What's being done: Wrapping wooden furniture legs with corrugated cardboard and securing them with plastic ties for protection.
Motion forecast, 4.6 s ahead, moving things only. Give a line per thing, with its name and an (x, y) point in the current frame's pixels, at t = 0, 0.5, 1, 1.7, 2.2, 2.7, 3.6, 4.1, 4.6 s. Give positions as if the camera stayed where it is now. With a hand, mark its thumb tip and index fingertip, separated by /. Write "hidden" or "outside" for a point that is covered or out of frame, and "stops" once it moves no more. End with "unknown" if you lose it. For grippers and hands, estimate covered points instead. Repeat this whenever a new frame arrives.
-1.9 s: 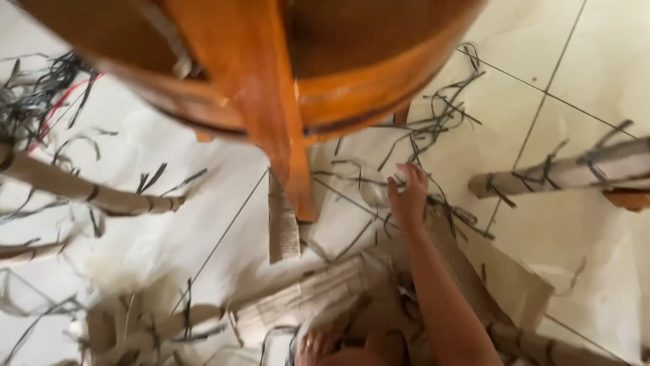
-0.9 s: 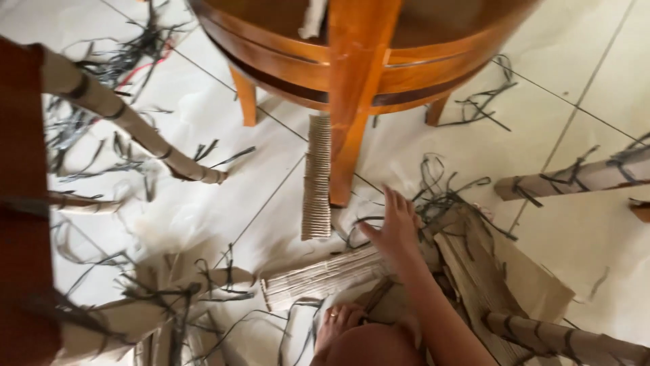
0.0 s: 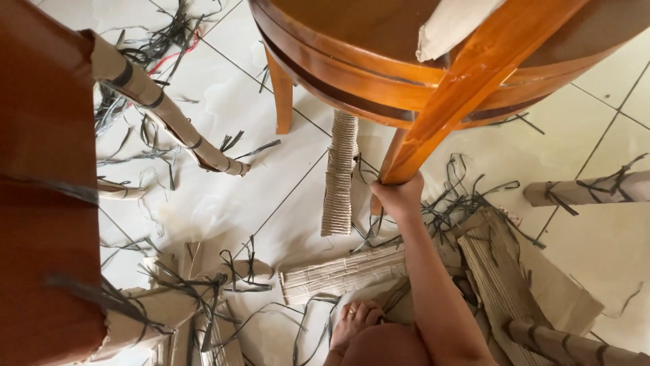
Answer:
round wooden chair with bare legs: (427, 66) (450, 64) (477, 65) (468, 78) (465, 101) stops
left hand: (377, 317)/(377, 310) (374, 319)/(374, 307) (373, 314)/(375, 301) (375, 304)/(377, 290) (379, 304)/(378, 289) (390, 304)/(389, 289) (384, 300)/(386, 282) (379, 301)/(382, 280) (413, 276)/(407, 266)
right hand: (378, 184)/(390, 174) (402, 189)/(412, 179) (431, 211)/(439, 202) (418, 229)/(427, 218) (433, 242)/(444, 211) (453, 219)/(457, 209) (468, 305)/(463, 293) (444, 311)/(446, 291) (525, 351)/(529, 344)

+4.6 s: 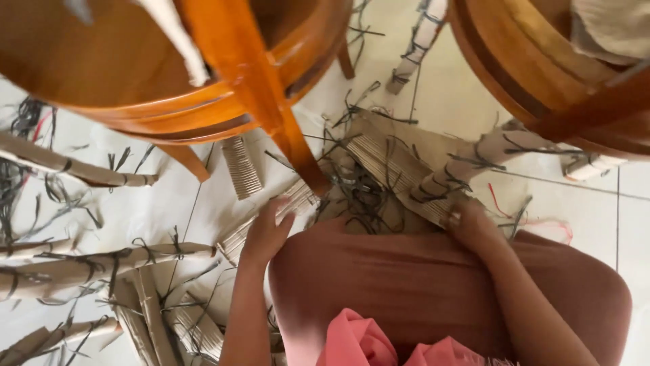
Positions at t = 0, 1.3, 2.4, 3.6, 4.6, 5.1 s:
wide corrugated cardboard piece: (396, 173) (410, 198) (383, 132) (271, 153) (231, 143) (231, 143)
dark plastic tie: hidden hidden hidden hidden (350, 156) (329, 172)
left hand: (307, 212)/(306, 206) (400, 223)/(383, 201) (395, 184)/(380, 170) (289, 166)/(274, 156) (263, 147)/(216, 137) (324, 170)/(317, 166)
right hand: (437, 224)/(443, 216) (441, 169)/(468, 146) (459, 200)/(473, 189) (303, 167)/(315, 158) (350, 173)/(367, 105) (341, 184)/(335, 137)

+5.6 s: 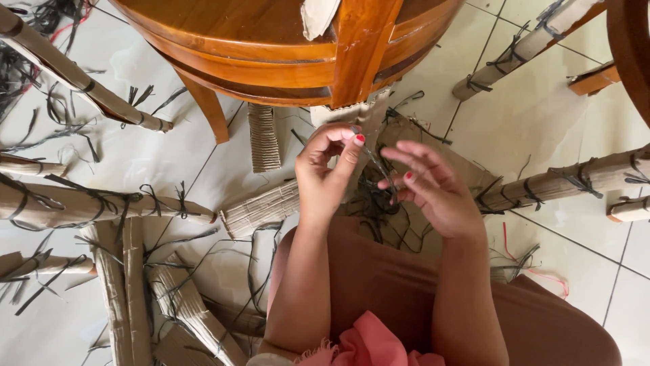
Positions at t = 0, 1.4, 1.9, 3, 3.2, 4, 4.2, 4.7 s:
wide corrugated cardboard piece: (361, 117) (361, 117) (361, 117) (308, 124) (299, 116) (299, 89) stops
dark plastic tie: (376, 161) (387, 180) (448, 137) (358, 99) (354, 97) (345, 128) (354, 111) (342, 115)
left hand: (364, 138)/(360, 138) (378, 177)/(385, 190) (360, 151)/(356, 142) (307, 101)/(306, 91) (302, 98)/(295, 92) (328, 120)/(329, 114) (331, 115)/(331, 105) (335, 123)/(339, 108)
right hand: (414, 177)/(407, 140) (388, 185)/(388, 178) (458, 143)/(447, 153) (359, 97)/(338, 90) (354, 95)/(331, 74) (337, 103)/(357, 95) (348, 109)/(352, 109) (353, 119)/(371, 93)

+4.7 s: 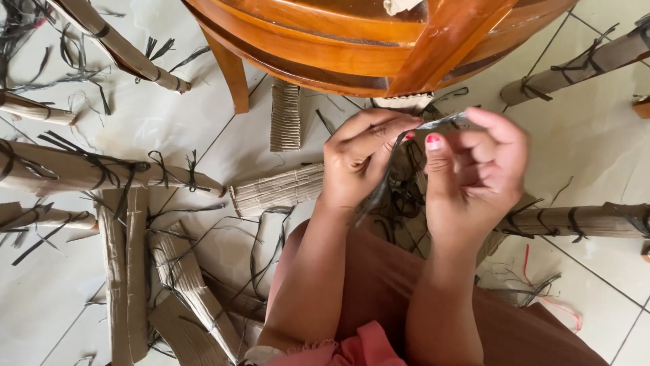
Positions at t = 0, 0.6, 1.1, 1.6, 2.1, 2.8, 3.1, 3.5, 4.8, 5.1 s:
dark plastic tie: (416, 130) (413, 142) (393, 145) (388, 155) (415, 133) (392, 123) (395, 125) (383, 118) (381, 136) (375, 146)
left hand: (403, 136)/(414, 121) (402, 134)/(404, 121) (395, 136)/(399, 141) (407, 145)/(406, 148) (387, 138)/(392, 139) (338, 98)/(341, 105) (342, 98)/(340, 101) (318, 95)/(334, 101) (383, 151)/(387, 129) (382, 144)/(388, 129)
right hand: (431, 139)/(461, 114) (421, 143)/(429, 145) (406, 117)/(415, 127) (410, 140)/(410, 139) (452, 132)/(427, 129) (414, 136)/(400, 148) (422, 140)/(408, 153) (409, 143)/(392, 130) (356, 166)/(347, 142) (397, 145)/(411, 129)

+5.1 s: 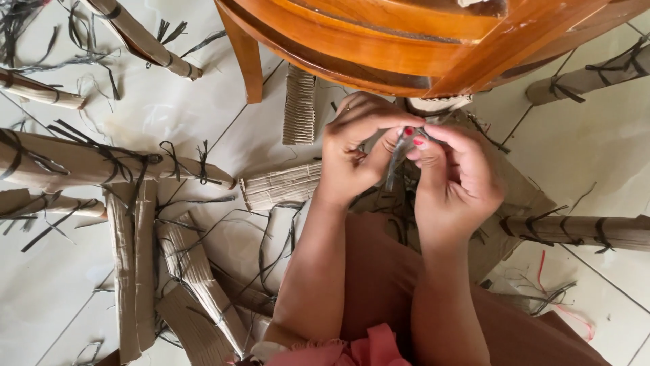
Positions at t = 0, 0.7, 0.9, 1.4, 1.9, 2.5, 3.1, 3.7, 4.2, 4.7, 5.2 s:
dark plastic tie: (404, 142) (402, 115) (403, 116) (423, 138) (418, 126) (406, 123) (425, 114) stops
dark plastic tie: hidden hidden hidden hidden hidden hidden hidden hidden (440, 155) (443, 117) (364, 113)
left hand: (410, 140)/(419, 124) (398, 123)/(401, 116) (394, 127)/(396, 126) (381, 141)/(404, 118) (395, 135)/(355, 84) (400, 135)/(360, 88) (372, 114)/(352, 94) (402, 192)/(392, 186) (391, 177)/(385, 173) (378, 114)/(386, 114) (361, 98)/(374, 98)
right hand: (426, 141)/(443, 125) (414, 134)/(423, 124) (418, 131)/(426, 124) (410, 148)/(417, 122) (425, 129)/(415, 130) (418, 129)/(415, 125) (557, 138)/(554, 149) (414, 185)/(411, 177) (442, 167)/(444, 158) (444, 114)/(440, 109) (449, 127)/(436, 133)

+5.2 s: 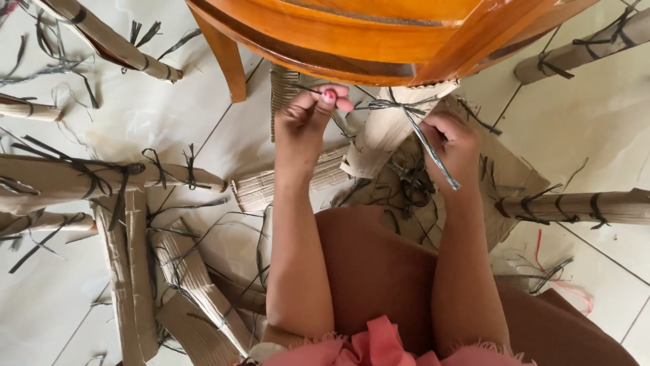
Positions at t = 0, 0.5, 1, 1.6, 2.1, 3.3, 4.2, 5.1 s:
dark plastic tie: (340, 107) (393, 161) (377, 165) (407, 156) (401, 160) (363, 146) (362, 135) (383, 139)
left hand: (334, 92)/(348, 91) (377, 152)/(378, 147) (386, 157)/(401, 150) (381, 155)/(394, 149) (366, 158)/(387, 149) (349, 122)/(355, 131) (350, 102)/(360, 131) (361, 112)/(373, 134)
right hand: (430, 116)/(417, 122) (409, 154)/(411, 159) (381, 167)/(381, 174) (460, 210)/(458, 209) (429, 181)/(444, 179) (379, 147)/(371, 155) (358, 158)/(357, 172) (387, 159)/(386, 171)

